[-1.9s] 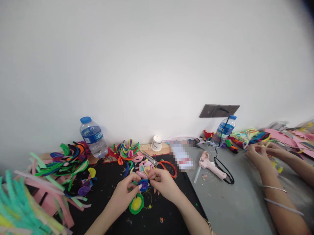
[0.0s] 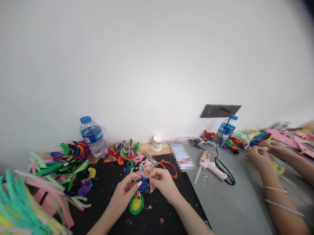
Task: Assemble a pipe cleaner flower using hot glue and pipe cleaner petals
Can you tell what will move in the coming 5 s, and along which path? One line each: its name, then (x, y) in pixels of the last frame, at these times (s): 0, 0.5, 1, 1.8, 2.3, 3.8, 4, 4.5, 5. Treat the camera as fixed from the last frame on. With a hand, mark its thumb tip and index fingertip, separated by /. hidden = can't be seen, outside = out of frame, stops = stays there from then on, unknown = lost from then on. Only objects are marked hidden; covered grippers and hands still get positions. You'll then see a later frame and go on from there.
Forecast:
blue and purple pipe cleaner coil: (142, 185) (142, 186) (145, 198) (124, 170) (131, 176) (138, 185) stops
pink hot glue gun: (210, 166) (210, 166) (210, 166) (210, 166) (209, 164) (159, 176) stops
left hand: (141, 181)/(142, 180) (141, 181)/(141, 179) (147, 191)/(145, 192) (122, 169)/(119, 167) (130, 175)/(127, 172) (137, 179)/(136, 178) stops
right hand: (146, 180)/(149, 180) (148, 177)/(148, 177) (147, 179)/(151, 183) (175, 160)/(173, 160) (214, 171)/(211, 163) (158, 182)/(160, 184) (158, 183)/(161, 184) (158, 183)/(162, 186) (159, 182)/(163, 187)

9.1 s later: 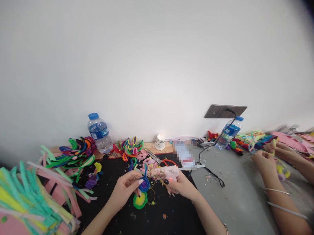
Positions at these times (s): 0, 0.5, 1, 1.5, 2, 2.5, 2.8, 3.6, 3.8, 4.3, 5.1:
blue and purple pipe cleaner coil: (144, 184) (144, 184) (145, 187) (144, 187) (142, 180) (141, 178) (140, 179) (144, 185) (147, 190) (147, 190) (147, 182)
pink hot glue gun: (167, 173) (168, 171) (168, 171) (171, 169) (178, 169) (204, 159) (208, 158) (211, 165) stops
left hand: (143, 180)/(142, 179) (144, 180)/(142, 179) (145, 181)/(143, 180) (144, 182)/(142, 181) (142, 175)/(139, 177) (142, 173)/(138, 175) (141, 173)/(138, 175) (145, 181)/(143, 181) (147, 185)/(145, 186) (148, 185)/(146, 185) (145, 179)/(146, 178)
right hand: (165, 180)/(164, 179) (167, 177)/(164, 174) (167, 177)/(164, 173) (167, 176)/(164, 171) (180, 180)/(174, 175) (203, 166)/(203, 161) (209, 164)/(210, 161) (181, 171)/(172, 165) (157, 175)/(151, 173) (157, 174)/(158, 178) (155, 173)/(155, 178)

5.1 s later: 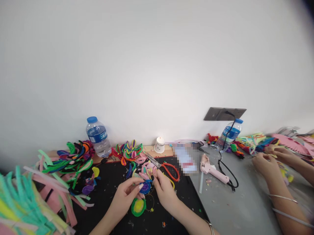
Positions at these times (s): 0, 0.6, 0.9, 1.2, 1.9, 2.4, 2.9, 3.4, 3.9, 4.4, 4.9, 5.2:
right hand: (154, 177)/(154, 183) (152, 178)/(149, 181) (150, 177)/(145, 178) (150, 178)/(145, 174) (151, 176)/(145, 175) (151, 176)/(143, 178) (153, 176)/(148, 184) (152, 177)/(147, 183) (153, 177)/(149, 184) (153, 178)/(149, 185) (153, 176)/(151, 184) (151, 179)/(152, 188)

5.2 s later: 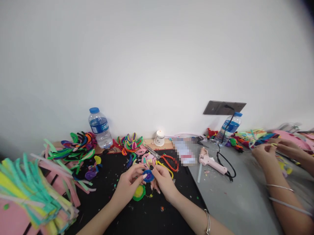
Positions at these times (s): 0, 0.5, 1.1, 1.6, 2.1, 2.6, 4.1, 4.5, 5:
right hand: (151, 166)/(151, 176) (153, 169)/(153, 173) (152, 169)/(154, 175) (158, 165)/(150, 171) (150, 176)/(148, 172) (151, 175)/(148, 166) (150, 176)/(147, 171) (149, 177)/(148, 169) (150, 177)/(148, 172)

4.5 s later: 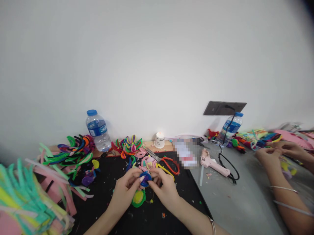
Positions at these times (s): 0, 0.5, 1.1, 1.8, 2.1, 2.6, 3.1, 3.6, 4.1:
pink hot glue gun: (212, 164) (212, 164) (212, 164) (212, 164) (212, 164) (209, 162) (198, 151) (165, 169) (165, 169)
right hand: (149, 182)/(148, 173) (150, 182)/(148, 176) (149, 183)/(147, 173) (149, 183)/(146, 173) (156, 173)/(153, 167) (216, 168)/(214, 162) (190, 155)/(187, 153) (163, 176)/(162, 171) (163, 175)/(162, 173)

